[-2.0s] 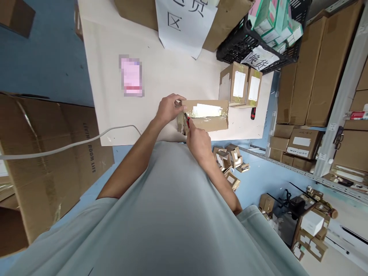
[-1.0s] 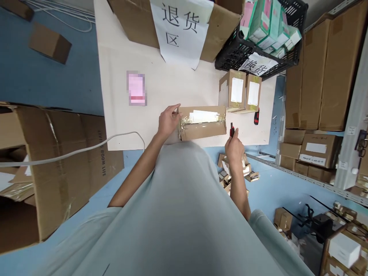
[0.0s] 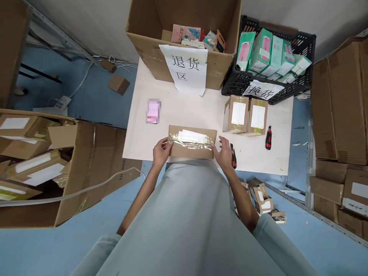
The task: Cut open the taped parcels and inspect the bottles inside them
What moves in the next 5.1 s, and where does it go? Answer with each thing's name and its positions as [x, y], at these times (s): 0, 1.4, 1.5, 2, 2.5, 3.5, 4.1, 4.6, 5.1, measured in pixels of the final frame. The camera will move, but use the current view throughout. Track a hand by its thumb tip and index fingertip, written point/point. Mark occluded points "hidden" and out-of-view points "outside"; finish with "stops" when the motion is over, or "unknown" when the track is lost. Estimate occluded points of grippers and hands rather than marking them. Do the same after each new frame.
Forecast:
red and black utility knife: [233, 156] [233, 156] [233, 156] [233, 156] [233, 156] [233, 155] [178, 145] [174, 142] [170, 142]
left hand: [172, 141]/[169, 138] [174, 141]/[174, 138] [174, 141]/[174, 137] [175, 140]/[177, 136] [173, 141]/[175, 137] [180, 138]/[183, 129] [188, 132]/[190, 122] [191, 133]/[195, 123] [188, 139]/[192, 130]
right hand: [213, 143]/[215, 137] [192, 146]/[190, 130] [179, 143]/[176, 131] [179, 135]/[172, 129] [177, 137]/[177, 130] [230, 153]/[233, 154] [189, 152]/[186, 141] [183, 155]/[183, 140] [176, 156]/[181, 142]

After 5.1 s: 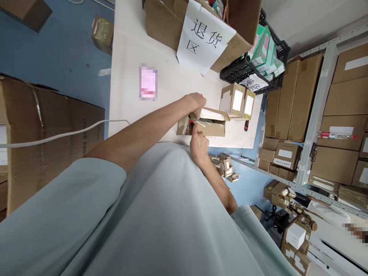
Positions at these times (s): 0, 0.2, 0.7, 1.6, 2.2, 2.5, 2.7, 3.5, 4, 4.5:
taped cardboard parcel: [203, 123] [204, 123] [204, 124] [206, 123] [206, 110] [206, 110] [208, 110] [208, 116] stops
red and black utility knife: [193, 123] [192, 121] [198, 136] [225, 118] [241, 95] [238, 94] [242, 95] [226, 131] [240, 133] [240, 133]
left hand: [201, 121]/[201, 111] [201, 123]/[203, 113] [203, 117]/[200, 110] [191, 137]/[191, 131] [189, 125]/[185, 118] [187, 121]/[184, 123] [191, 123]/[185, 120] [191, 107]/[184, 106] [192, 117]/[187, 119] [194, 125]/[187, 130]
right hand: [196, 136]/[196, 123] [197, 134]/[196, 122] [199, 141]/[199, 131] [216, 124]/[215, 119] [218, 92]/[218, 92] [219, 93]/[220, 92] [223, 92]/[222, 93] [226, 127]/[225, 127] [221, 108]/[214, 107] [216, 100]/[213, 96]

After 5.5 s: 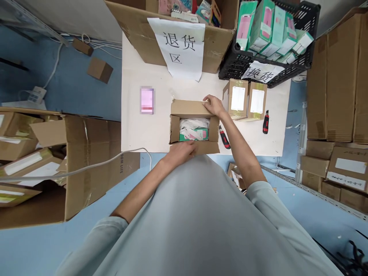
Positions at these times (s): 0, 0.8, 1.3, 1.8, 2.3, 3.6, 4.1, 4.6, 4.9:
taped cardboard parcel: [194, 127] [195, 128] [189, 120] [185, 111] [184, 114] [175, 107] stops
green product box with pink bottle picture: [194, 134] [194, 134] [194, 134] [183, 121] [185, 119] [247, 118] [239, 136] [226, 136] [220, 135]
left hand: [190, 154]/[193, 154] [183, 134]/[184, 127] [164, 122]/[165, 119] [184, 120]/[188, 113] [194, 126]/[198, 118] [229, 105]/[227, 93] [224, 127]/[222, 118] [210, 132]/[208, 122] [203, 129]/[201, 118]

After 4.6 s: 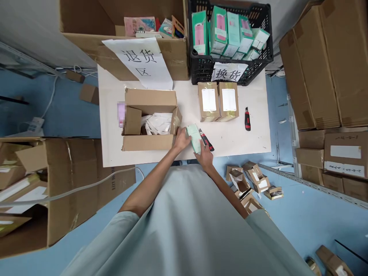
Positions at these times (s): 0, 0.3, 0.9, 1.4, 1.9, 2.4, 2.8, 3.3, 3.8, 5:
green product box with pink bottle picture: [194, 139] [192, 138] [184, 146] [183, 138] [168, 145] [189, 136] [203, 137] [195, 138] [178, 149] [175, 133]
left hand: [190, 137]/[187, 127] [182, 135]/[179, 125] [181, 152]/[184, 143] [185, 156]/[183, 145] [178, 130]/[185, 125] [193, 126]/[178, 110] [194, 112]/[197, 105] [183, 123]/[191, 122] [173, 141]/[183, 133] [143, 76]/[143, 71]
right hand: [196, 153]/[201, 140] [191, 152]/[200, 139] [200, 146]/[194, 137] [183, 148]/[198, 140] [187, 146]/[183, 144] [192, 150]/[192, 139] [197, 154]/[197, 143] [196, 156]/[193, 142] [197, 160]/[193, 152] [189, 143]/[189, 140]

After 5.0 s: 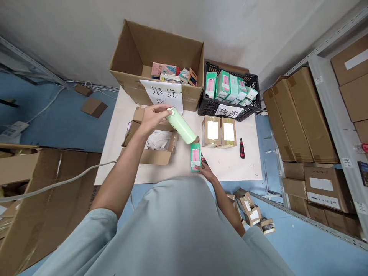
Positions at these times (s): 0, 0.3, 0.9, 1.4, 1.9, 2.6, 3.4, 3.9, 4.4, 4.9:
green product box with pink bottle picture: [195, 157] [198, 158] [206, 155] [206, 155] [206, 155] [206, 155] [206, 155] [202, 154] [201, 154] [201, 159]
pale green bottle: [181, 126] [187, 136] [195, 147] [196, 153] [196, 151] [202, 153] [199, 155] [200, 154] [184, 144] [190, 142]
left hand: [173, 111]/[171, 107] [183, 122]/[179, 119] [193, 130]/[187, 123] [194, 133]/[195, 133] [197, 135]/[192, 133] [195, 134]/[196, 134] [196, 137]/[194, 139] [198, 138]/[198, 135] [181, 131]/[176, 127] [186, 129]/[181, 127]
right hand: [194, 165]/[192, 163] [201, 159]/[197, 161] [196, 160]/[200, 149] [205, 160]/[193, 163] [192, 167]/[202, 153] [212, 160]/[199, 163] [197, 167]/[201, 159] [208, 158]/[193, 163] [193, 159]/[202, 149] [195, 166]/[200, 151]

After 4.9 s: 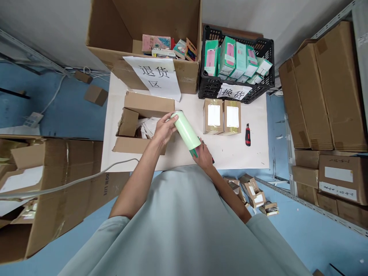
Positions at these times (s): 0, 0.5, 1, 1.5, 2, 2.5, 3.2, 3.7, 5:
green product box with pink bottle picture: [195, 150] [199, 153] [197, 159] [200, 159] [200, 158] [202, 158] [204, 155] [203, 156] [207, 153]
pale green bottle: [186, 130] [183, 136] [183, 151] [189, 152] [193, 134] [192, 139] [198, 145] hidden hidden
left hand: [179, 116]/[176, 113] [182, 122]/[178, 119] [189, 136]/[186, 135] [192, 137]/[190, 136] [187, 123]/[182, 118] [195, 132]/[189, 122] [200, 148]/[200, 142] [199, 152]/[199, 146] [200, 148]/[202, 148]
right hand: [195, 155]/[200, 139] [196, 158]/[203, 142] [196, 162]/[194, 148] [195, 160]/[199, 147] [195, 159]/[201, 146] [194, 158]/[201, 145] [196, 154]/[205, 141] [196, 152]/[206, 137] [194, 156]/[205, 141]

